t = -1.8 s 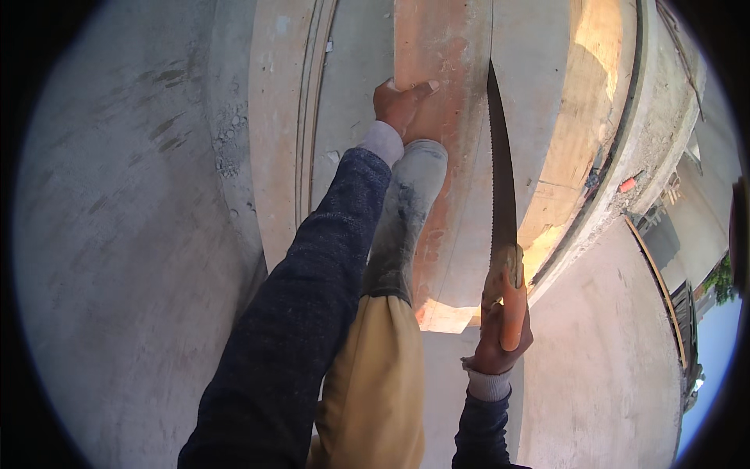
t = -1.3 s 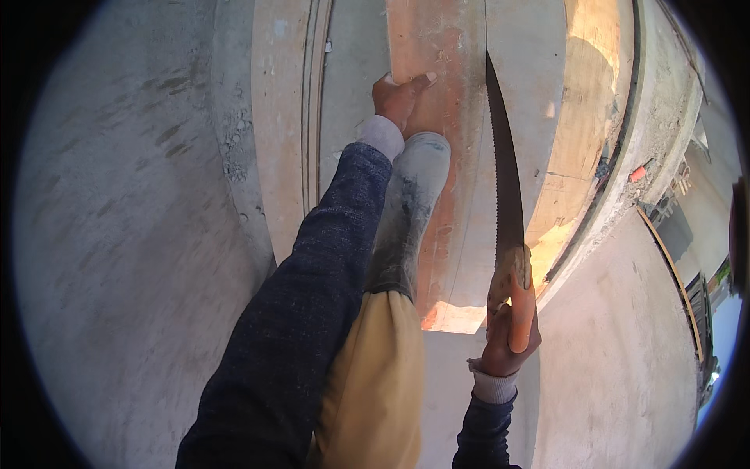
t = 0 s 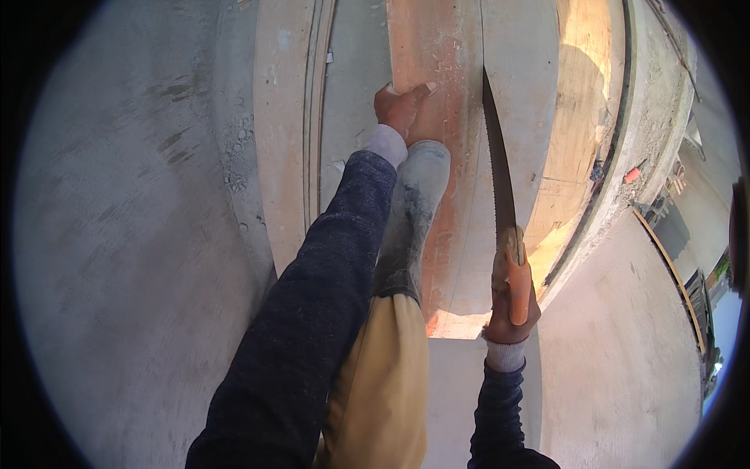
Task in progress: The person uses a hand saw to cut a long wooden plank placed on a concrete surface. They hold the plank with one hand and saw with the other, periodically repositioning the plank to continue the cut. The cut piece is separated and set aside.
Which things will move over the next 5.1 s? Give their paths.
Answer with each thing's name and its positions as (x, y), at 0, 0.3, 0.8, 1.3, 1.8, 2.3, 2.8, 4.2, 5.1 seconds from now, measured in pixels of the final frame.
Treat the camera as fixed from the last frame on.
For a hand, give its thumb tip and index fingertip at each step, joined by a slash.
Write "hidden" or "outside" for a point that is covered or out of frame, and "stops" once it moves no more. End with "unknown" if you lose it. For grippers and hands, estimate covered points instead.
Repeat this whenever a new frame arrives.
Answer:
hand saw with orange handle: (505, 205) (517, 107) (501, 126) (497, 162) (495, 192) (500, 221) (498, 240) (496, 257) (494, 263)
long red and grey plank: (469, 110) (484, 120) (471, 117) (462, 116) (461, 113) (468, 114) stops
left hand: (433, 86)/(417, 80) (447, 87)/(433, 82) (434, 99)/(420, 93) (434, 75)/(419, 71) (427, 73)/(412, 68) (431, 82)/(414, 75) stops
right hand: (510, 269)/(513, 240) (509, 162)/(519, 139) (499, 169)/(503, 158) (496, 213)/(504, 193) (496, 244)/(501, 220) (506, 288)/(508, 260) (493, 302)/(498, 277) (492, 317)/(497, 297) (488, 327)/(496, 308)

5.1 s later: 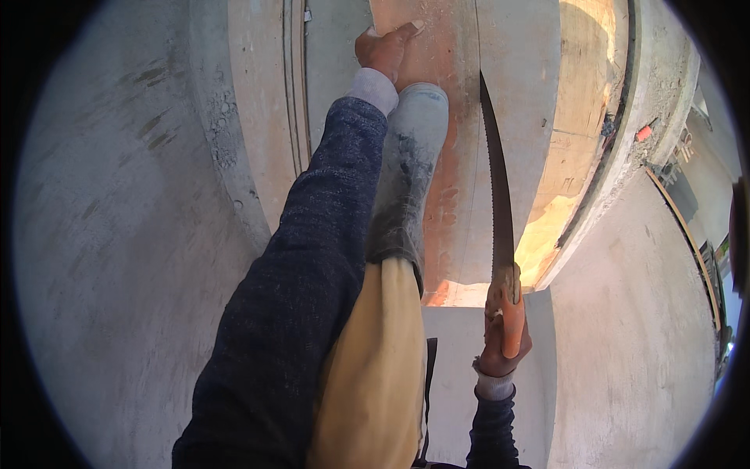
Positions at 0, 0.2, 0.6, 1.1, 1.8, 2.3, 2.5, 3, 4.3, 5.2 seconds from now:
hand saw with orange handle: (503, 220) (508, 128) (495, 159) (501, 135) (491, 221) (494, 220) (494, 150) (492, 158) (492, 208) (494, 228)
long red and grey plank: (464, 63) (475, 73) (468, 81) (474, 79) (465, 89) (480, 106) (481, 109) (475, 93) (476, 115) (488, 123)
left hand: (418, 32)/(396, 26) (426, 26)/(405, 20) (415, 32)/(392, 29) (425, 21)/(402, 18) (410, 25)/(398, 25) (409, 21)/(397, 22) (415, 22)/(404, 23) (384, 23)/(381, 20) (409, 31)/(399, 29) (425, 29)/(411, 32)
right hand: (500, 292)/(507, 271) (510, 177)/(515, 157) (501, 220)/(504, 193) (502, 181)/(507, 163) (493, 291)/(495, 264) (498, 281)/(508, 258) (493, 204)/(504, 177) (488, 211)/(498, 185) (494, 263)/(505, 239) (489, 283)/(499, 264)

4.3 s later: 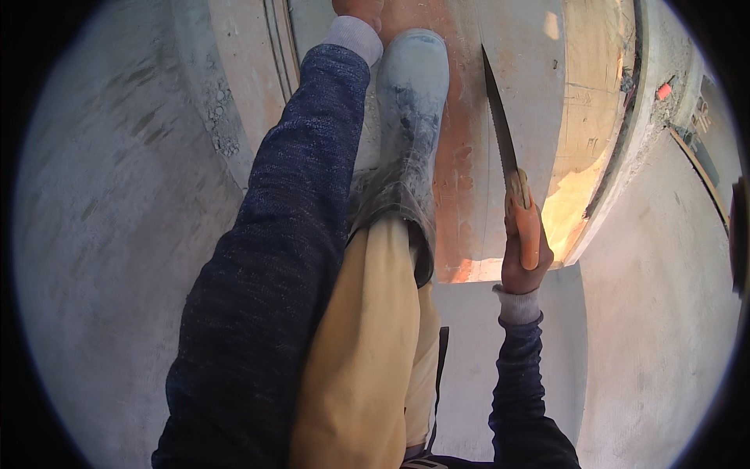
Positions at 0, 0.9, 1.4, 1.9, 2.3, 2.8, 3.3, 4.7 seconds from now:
hand saw with orange handle: (510, 162) (515, 187) (500, 138) (486, 120) (489, 123) (532, 105) (532, 109) (517, 94)
long red and grey plank: (466, 33) (483, 40) outside outside outside outside (477, 93) (477, 93)
short grey wooden block: hidden hidden hidden hidden hidden (410, 56) (411, 58) (423, 163)
left hand: outside outside (383, 40)/(344, 33) (252, 232)/(233, 221) (346, 142)/(320, 123) (448, 118)/(440, 120) (384, 22)/(388, 20) (418, 112)/(412, 99)
right hand: (518, 227)/(528, 198) (513, 251)/(524, 228) (495, 177)/(511, 146) (474, 150)/(496, 126) (481, 158)/(496, 132) (539, 143)/(542, 117) (546, 155)/(551, 120) (515, 114)/(529, 96)

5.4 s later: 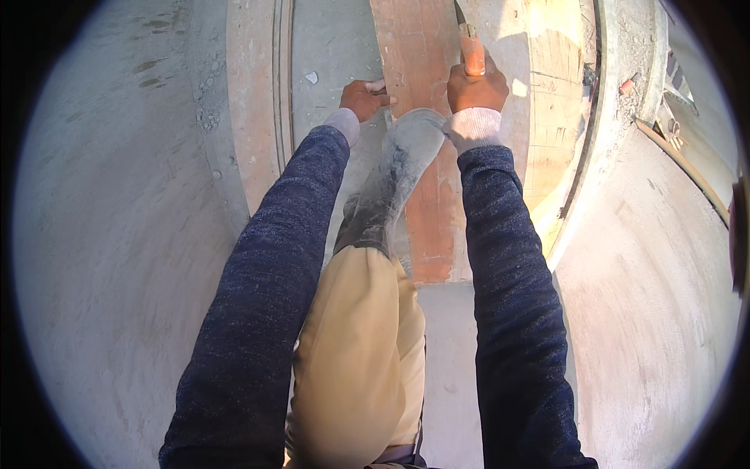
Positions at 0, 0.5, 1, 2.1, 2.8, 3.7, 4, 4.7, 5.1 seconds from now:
hand saw with orange handle: (466, 33) (464, 45) (476, 62) (493, 132) (478, 94) (480, 61) (480, 105) (483, 112) (481, 83)
long red and grey plank: (443, 64) (444, 18) (449, 41) (448, 51) (441, 49) (450, 54) (440, 53) (438, 51) (449, 59)
left hand: (395, 102)/(388, 86) (389, 74)/(378, 69) (406, 29)/(388, 37) (408, 30)/(395, 35) (401, 31)/(385, 38) (409, 31)/(397, 37) (407, 28)/(393, 33) (398, 28)/(385, 32) (409, 32)/(396, 39)
right hand: (461, 64)/(469, 51) (456, 87)/(476, 56) (477, 108)/(487, 85) (505, 183)/(512, 156) (488, 147)/(490, 126) (487, 106)/(487, 98) (502, 166)/(505, 147) (496, 170)/(501, 147) (487, 131)/(488, 114)

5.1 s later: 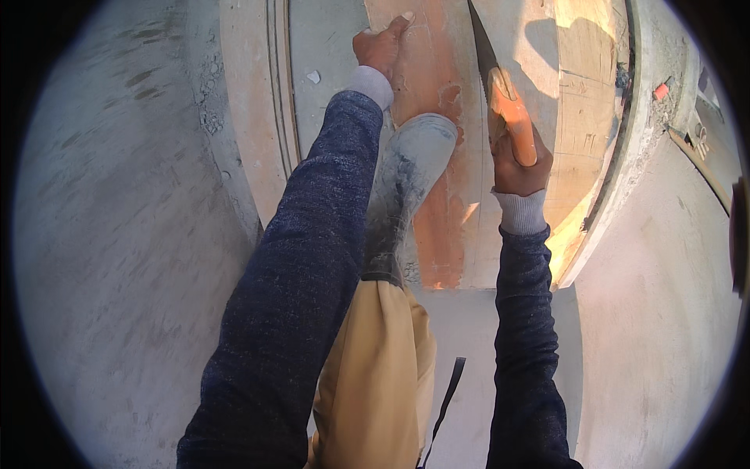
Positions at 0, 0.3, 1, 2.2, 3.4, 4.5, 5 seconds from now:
hand saw with orange handle: (498, 82) (499, 133) (500, 157) (497, 98) (507, 228) (498, 108) (498, 128)
long red and grey plank: (459, 52) (451, 50) (449, 43) (460, 53) (463, 58) (466, 58) (468, 66)
left hand: (411, 20)/(398, 29) (401, 16)/(390, 22) (398, 15)/(380, 20) (404, 9)/(389, 17) (393, 9)/(370, 20) (389, 8)/(361, 20) (397, 12)/(370, 28)
right hand: (504, 141)/(506, 120) (513, 201)/(517, 180) (514, 229)/(520, 197) (503, 149)/(509, 126) (507, 296)/(518, 267) (498, 167)/(505, 142) (496, 190)/(500, 167)

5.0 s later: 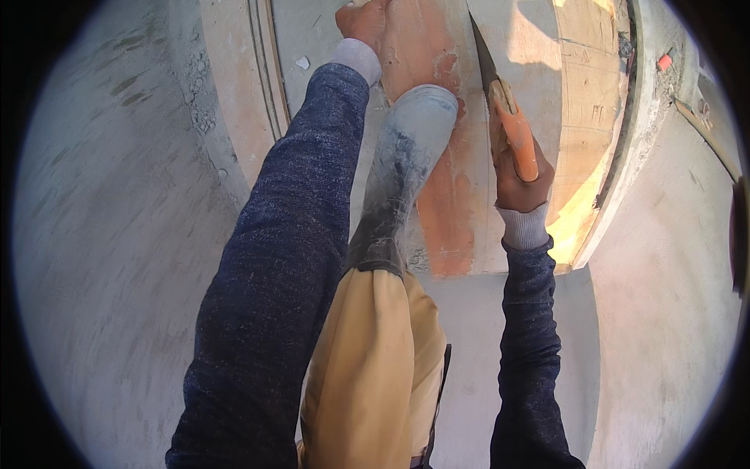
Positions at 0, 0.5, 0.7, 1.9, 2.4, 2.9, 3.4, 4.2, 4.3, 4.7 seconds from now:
hand saw with orange handle: (500, 96) (497, 134) (511, 224) (500, 174) (501, 192) (490, 109) (501, 145) stops
long red and grey plank: (462, 35) (451, 44) (453, 45) (454, 42) (450, 39) (481, 12) hidden hidden hidden hidden
left hand: outside/(357, 9) outside outside outside/(351, 2) outside outside/(323, 13) (295, 286)/(286, 266) (444, 381)/(374, 330) (452, 376)/(378, 325) (457, 369)/(388, 315)
right hand: (503, 165)/(506, 141) (510, 198)/(517, 169) (522, 295)/(531, 263) (510, 237)/(519, 207) (515, 258)/(521, 230) (475, 156)/(501, 124) (485, 266)/(527, 235) (467, 359)/(480, 340) (471, 362)/(485, 342) (457, 365)/(466, 351)

